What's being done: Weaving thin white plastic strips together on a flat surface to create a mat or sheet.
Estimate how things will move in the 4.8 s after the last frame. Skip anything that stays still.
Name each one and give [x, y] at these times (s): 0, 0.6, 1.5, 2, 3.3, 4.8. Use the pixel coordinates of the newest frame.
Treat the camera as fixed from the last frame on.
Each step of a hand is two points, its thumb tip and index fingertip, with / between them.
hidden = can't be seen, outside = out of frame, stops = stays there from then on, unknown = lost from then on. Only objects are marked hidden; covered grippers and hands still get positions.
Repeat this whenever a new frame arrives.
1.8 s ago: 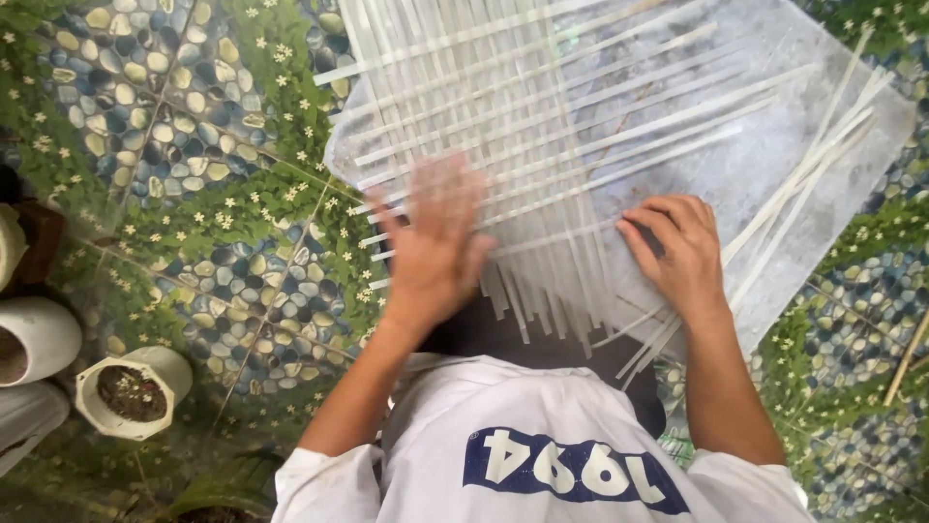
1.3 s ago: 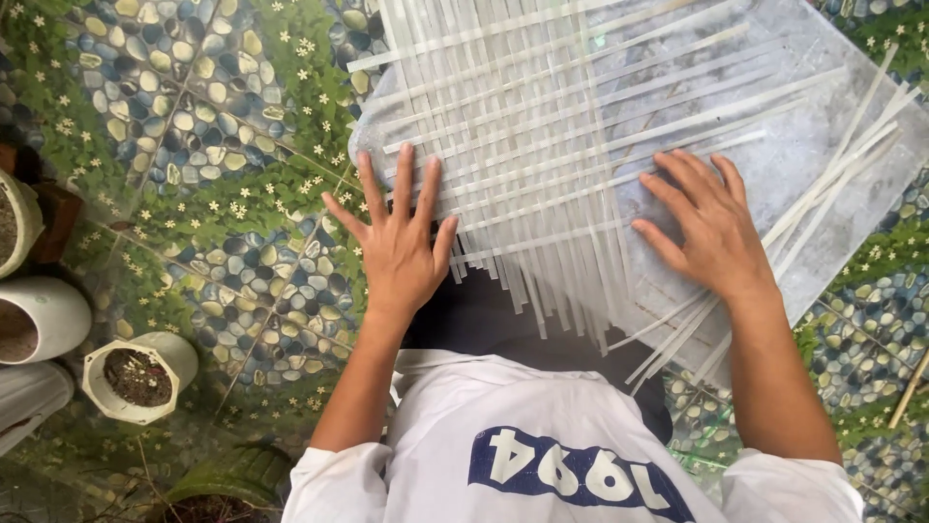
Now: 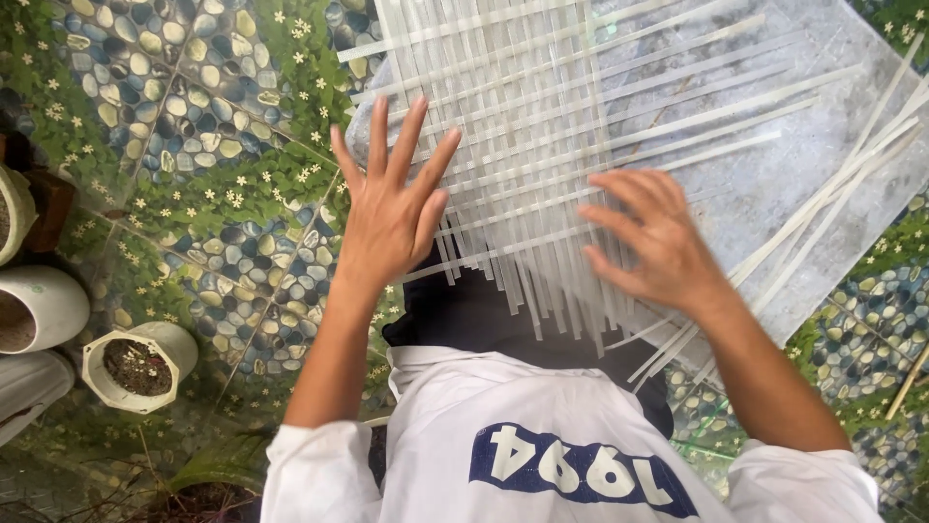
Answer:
left hand: [448, 185]/[456, 129] [534, 108]/[548, 53] [533, 111]/[548, 55] [536, 114]/[547, 58] [530, 36]/outside [528, 67]/outside
right hand: [587, 244]/[580, 207] [554, 240]/[546, 204] [559, 228]/[561, 235] [556, 219]/[556, 221] [566, 176]/[593, 110] [552, 48]/[524, 25]

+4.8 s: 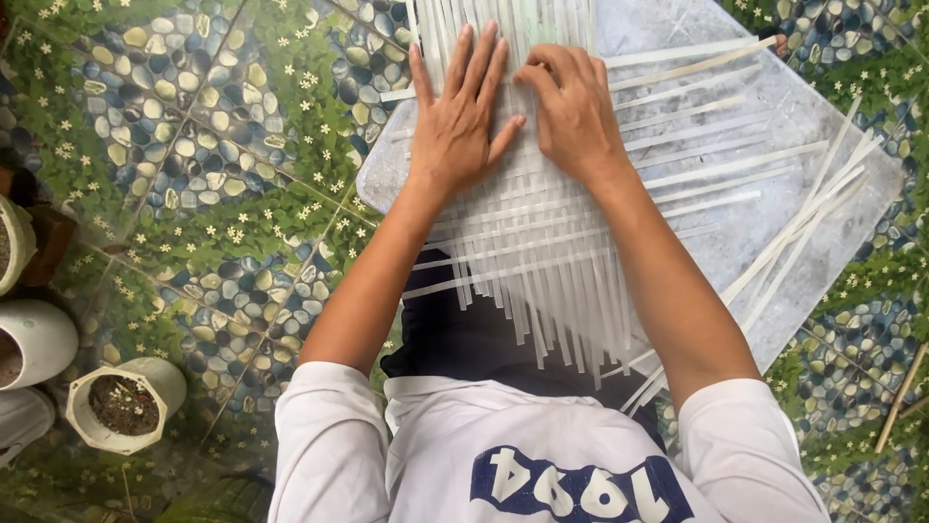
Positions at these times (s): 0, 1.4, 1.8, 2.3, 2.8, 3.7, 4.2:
left hand: [525, 114]/[501, 40] [530, 124]/[507, 41] [533, 121]/[514, 40] [532, 121]/[521, 51] [528, 122]/[519, 51] [594, 209]/[598, 142] [590, 230]/[591, 170]
right hand: [547, 98]/[522, 79] [593, 84]/[574, 48] [624, 93]/[605, 55] [625, 94]/[607, 60] [663, 147]/[701, 95] [736, 319]/[739, 291] [671, 372]/[661, 358]

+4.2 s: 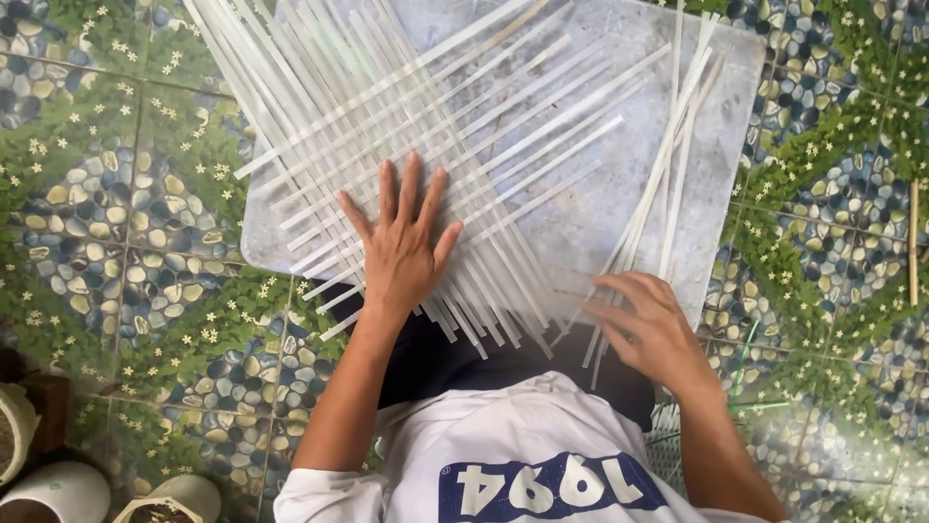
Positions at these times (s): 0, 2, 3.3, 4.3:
thin white plastic strip: hidden hidden [609, 334] [595, 306]

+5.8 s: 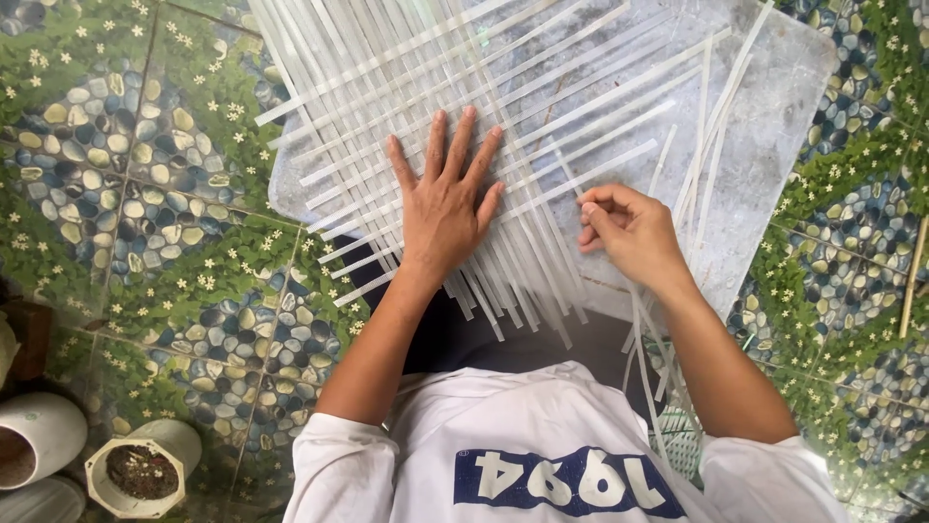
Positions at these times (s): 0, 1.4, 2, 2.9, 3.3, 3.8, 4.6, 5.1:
thin white plastic strip: [633, 293] [628, 283] [607, 279] [599, 265] [601, 257] [622, 255] [621, 254] [628, 246]
right hand: [591, 205]/[581, 200] [574, 204]/[582, 199] [586, 244]/[581, 215] [538, 141]/[539, 95] [538, 136]/[540, 101] [539, 141]/[528, 127] [555, 130]/[547, 101] [570, 118]/[557, 89]

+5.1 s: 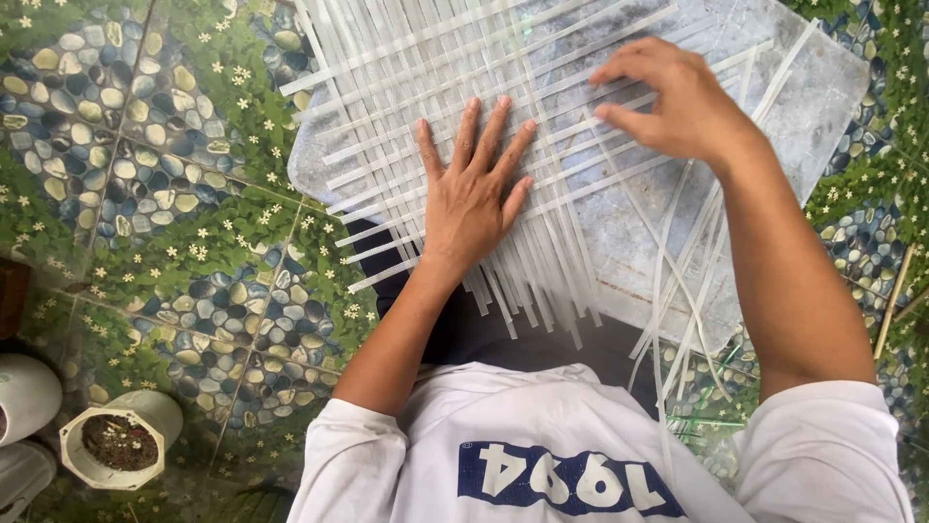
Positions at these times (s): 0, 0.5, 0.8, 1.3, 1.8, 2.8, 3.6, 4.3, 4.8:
thin white plastic strip: [660, 250] [659, 245] [660, 244] [659, 230] [646, 230] [639, 220] [620, 203] [615, 204] [606, 193]
left hand: [534, 178]/[530, 120] [534, 178]/[530, 120] [534, 179]/[531, 121] [534, 179]/[530, 121] [534, 180]/[528, 121] [533, 179]/[528, 121] [539, 168]/[515, 109] [565, 132]/[557, 70] [562, 137]/[538, 72]
right hand: [610, 115]/[601, 84] [637, 89]/[641, 79] [601, 119]/[603, 93] [599, 121]/[583, 85] [588, 114]/[585, 86] [579, 97]/[571, 80] [621, 215]/[627, 197] [614, 213]/[620, 201] [608, 204]/[615, 191]

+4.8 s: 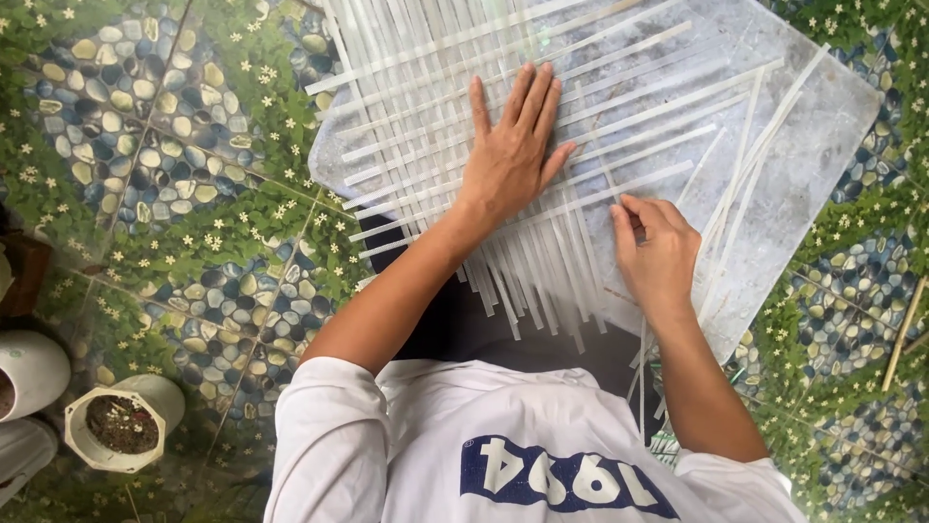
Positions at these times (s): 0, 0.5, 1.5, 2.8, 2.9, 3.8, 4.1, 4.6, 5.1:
left hand: [577, 144]/[558, 80] [575, 142]/[576, 90] [575, 145]/[577, 91] [575, 150]/[583, 104] [575, 150]/[582, 105] [575, 151]/[579, 103] [575, 150]/[579, 102] [575, 149]/[579, 101] [572, 139]/[573, 84]
right hand: [618, 211]/[626, 199] [622, 196]/[632, 191] [589, 88]/[597, 68] [582, 100]/[589, 65] [583, 98]/[588, 62] [585, 81]/[565, 50] [587, 85]/[564, 45] [583, 91]/[576, 30] [574, 85]/[585, 28]

